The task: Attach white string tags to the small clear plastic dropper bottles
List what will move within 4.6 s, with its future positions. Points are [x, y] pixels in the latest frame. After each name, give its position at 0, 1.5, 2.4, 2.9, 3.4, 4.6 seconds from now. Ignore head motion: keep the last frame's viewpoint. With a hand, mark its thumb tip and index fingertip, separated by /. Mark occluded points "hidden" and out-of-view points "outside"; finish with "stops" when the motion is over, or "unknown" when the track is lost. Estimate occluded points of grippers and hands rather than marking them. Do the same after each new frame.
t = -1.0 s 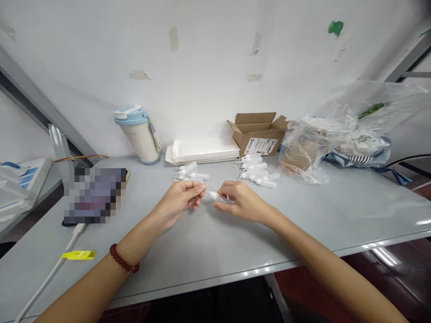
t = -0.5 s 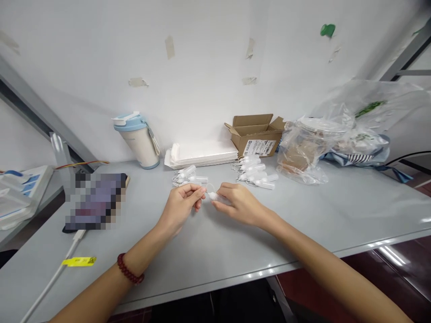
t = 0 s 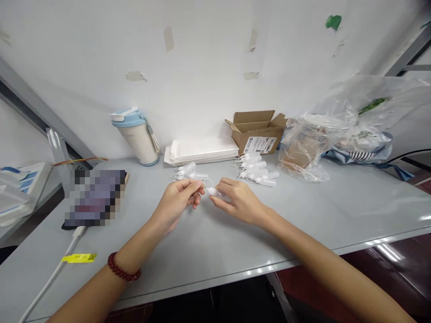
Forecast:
small clear dropper bottle: [213, 191] [203, 178] [191, 176] hidden hidden hidden
small clear dropper bottle: hidden hidden hidden hidden [235, 180] [217, 189]
left hand: [204, 181]/[204, 192] [191, 175]/[190, 180] [182, 171]/[182, 172] [190, 175]/[190, 173] [203, 183]/[202, 178] [206, 187]/[205, 198]
right hand: [212, 197]/[219, 201] [221, 186]/[221, 179] [255, 174]/[243, 171] [243, 176]/[237, 176] [227, 178]/[225, 181] [214, 186]/[213, 191]

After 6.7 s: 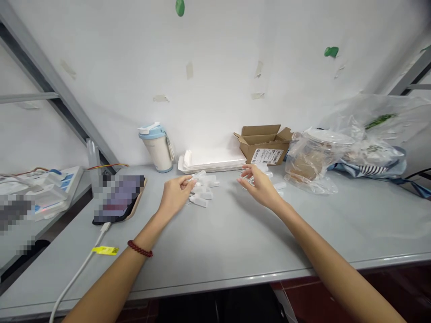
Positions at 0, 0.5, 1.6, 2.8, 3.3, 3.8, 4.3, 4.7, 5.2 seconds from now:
small clear dropper bottle: hidden hidden [259, 174] [230, 185] [227, 186] [228, 187] [228, 188] [224, 193] [222, 194]
left hand: [196, 180]/[195, 181] [210, 193]/[203, 203] [214, 195]/[206, 208] [213, 186]/[213, 195] [211, 187]/[213, 196] [213, 188]/[213, 197] [212, 188]/[213, 198] [213, 193]/[209, 204] [214, 193]/[211, 204]
right hand: [239, 179]/[241, 169] [262, 174]/[255, 169] [264, 176]/[261, 172] [234, 186]/[230, 181] [232, 187]/[229, 183] [232, 188]/[229, 187] [233, 189]/[230, 190] [230, 194]/[227, 192] [229, 194]/[224, 191]

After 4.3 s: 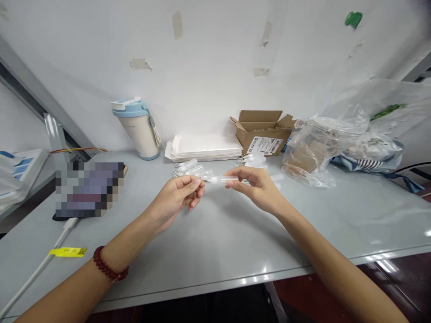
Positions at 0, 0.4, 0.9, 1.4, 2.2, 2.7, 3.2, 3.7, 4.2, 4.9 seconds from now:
small clear dropper bottle: [222, 180] [217, 185] [215, 186] [216, 183] [213, 179] [188, 165] hidden hidden hidden hidden
small clear dropper bottle: hidden hidden hidden hidden hidden hidden [256, 180] [232, 175] [223, 181] [219, 188]
left hand: [203, 180]/[204, 191] [204, 185]/[199, 197] [205, 185]/[201, 197] [204, 181]/[201, 191] [202, 175]/[197, 186] [180, 165]/[176, 168] [192, 171]/[186, 176] [205, 181]/[203, 180] [209, 188]/[207, 196] [208, 186]/[206, 197]
right hand: [228, 181]/[224, 182] [224, 187]/[221, 185] [222, 186]/[217, 182] [223, 184]/[219, 180] [220, 182]/[217, 179] [266, 161]/[262, 161] [257, 182]/[251, 179] [234, 177]/[229, 176] [225, 181]/[219, 186] [221, 186]/[215, 190]

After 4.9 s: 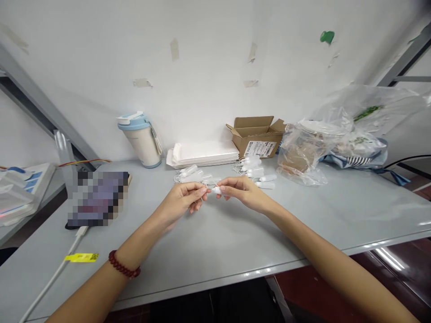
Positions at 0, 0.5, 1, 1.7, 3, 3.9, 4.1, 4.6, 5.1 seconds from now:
small clear dropper bottle: [218, 190] [214, 196] [195, 170] [190, 168] hidden hidden hidden hidden hidden
small clear dropper bottle: hidden hidden hidden hidden [222, 199] [226, 189] stops
left hand: [208, 189]/[207, 199] [210, 194]/[209, 205] [183, 173]/[184, 178] [176, 170]/[176, 169] [206, 191]/[211, 196] [212, 194]/[210, 203] [213, 195]/[212, 204] stops
right hand: [220, 188]/[214, 193] [215, 193]/[211, 198] [229, 173]/[228, 174] [259, 165]/[255, 169] [219, 197]/[218, 200] [226, 184]/[225, 191] stops

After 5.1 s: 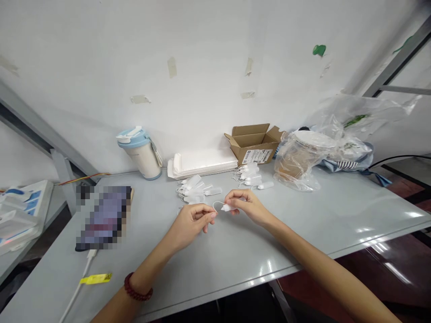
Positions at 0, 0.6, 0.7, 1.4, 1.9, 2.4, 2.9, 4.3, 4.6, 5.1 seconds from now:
small clear dropper bottle: [228, 207] [228, 209] [228, 209] [224, 214] [224, 215] [193, 182] [187, 176] hidden hidden hidden
small clear dropper bottle: hidden hidden hidden hidden hidden hidden hidden [244, 176] [225, 188] [222, 194]
left hand: [218, 213]/[218, 219] [218, 214]/[218, 220] [218, 214]/[218, 220] [219, 218]/[217, 226] [216, 206]/[216, 223] [180, 185]/[182, 189] [177, 184]/[177, 185] [187, 192]/[190, 187] [206, 203]/[206, 194] [209, 202]/[211, 211]
right hand: [227, 202]/[228, 208] [226, 202]/[228, 209] [226, 203]/[228, 209] [223, 208]/[223, 214] [222, 206]/[222, 212] [228, 193]/[226, 195] [244, 179]/[242, 182] [243, 176]/[241, 173] [233, 182]/[233, 189] [229, 186]/[230, 196]

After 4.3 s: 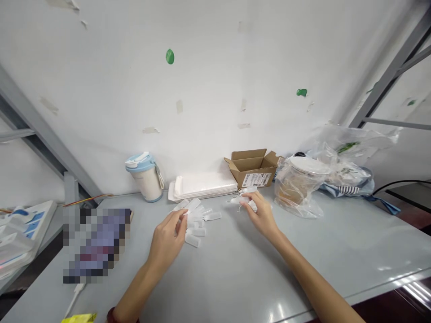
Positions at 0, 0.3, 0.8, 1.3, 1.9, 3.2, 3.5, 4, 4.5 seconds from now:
small clear dropper bottle: [243, 200] [224, 212] [221, 220] [220, 222] [219, 222] [216, 225] [216, 227] [185, 200] [180, 205]
left hand: [185, 217]/[189, 211] [204, 229]/[205, 218] [207, 229]/[209, 238] [205, 227]/[207, 240] [205, 226]/[206, 241] [207, 229]/[205, 242] [208, 231]/[206, 245] [173, 208]/[176, 208] [166, 204]/[171, 201]
right hand: [242, 200]/[241, 197] [231, 207]/[232, 213] [227, 211]/[229, 222] [226, 213]/[228, 223] [226, 213]/[228, 223] [223, 220]/[224, 228] [223, 221]/[225, 231] [241, 204]/[239, 202] [252, 199]/[248, 192]

